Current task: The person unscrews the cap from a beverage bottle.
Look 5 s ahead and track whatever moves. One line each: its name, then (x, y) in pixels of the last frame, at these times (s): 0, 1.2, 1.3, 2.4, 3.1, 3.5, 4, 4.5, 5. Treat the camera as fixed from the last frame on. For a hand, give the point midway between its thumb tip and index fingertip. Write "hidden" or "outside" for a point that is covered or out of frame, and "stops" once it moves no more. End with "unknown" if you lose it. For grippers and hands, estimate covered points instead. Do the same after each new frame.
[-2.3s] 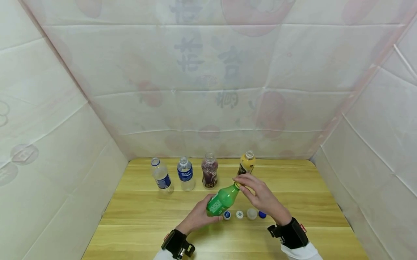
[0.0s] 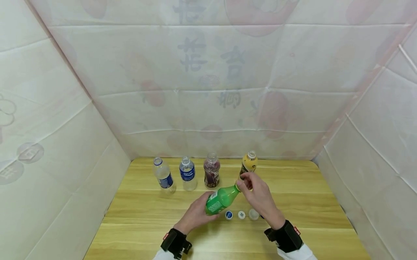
green plastic soda bottle: (220, 200) (219, 199) (219, 199) (218, 197) (218, 199) (217, 199) (207, 192) (201, 189) (201, 189)
yellow bottle cap: (238, 186) (236, 184) (236, 186) (238, 185) (237, 187) (237, 187) (238, 186) (224, 206) (216, 214)
left hand: (214, 208) (215, 205) (215, 205) (213, 203) (213, 205) (212, 205) (202, 199) (198, 196) (197, 196)
right hand: (236, 182) (233, 184) (235, 180) (235, 186) (234, 185) (235, 187) (234, 189) (219, 211) (211, 220)

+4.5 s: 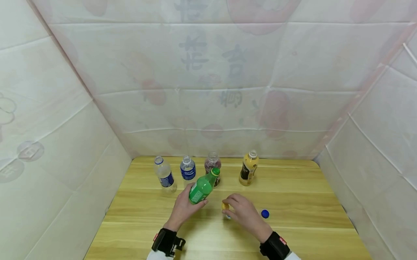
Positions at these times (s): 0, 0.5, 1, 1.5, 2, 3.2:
green plastic soda bottle: (202, 188) (202, 188) (202, 190) (203, 191) (204, 191) (215, 195)
yellow bottle cap: (225, 206) (217, 214) (215, 216) stops
left hand: (199, 195) (198, 195) (199, 196) (200, 197) (201, 197) (212, 201)
right hand: (220, 211) (212, 219) (211, 220) (212, 221) (211, 220) (217, 190)

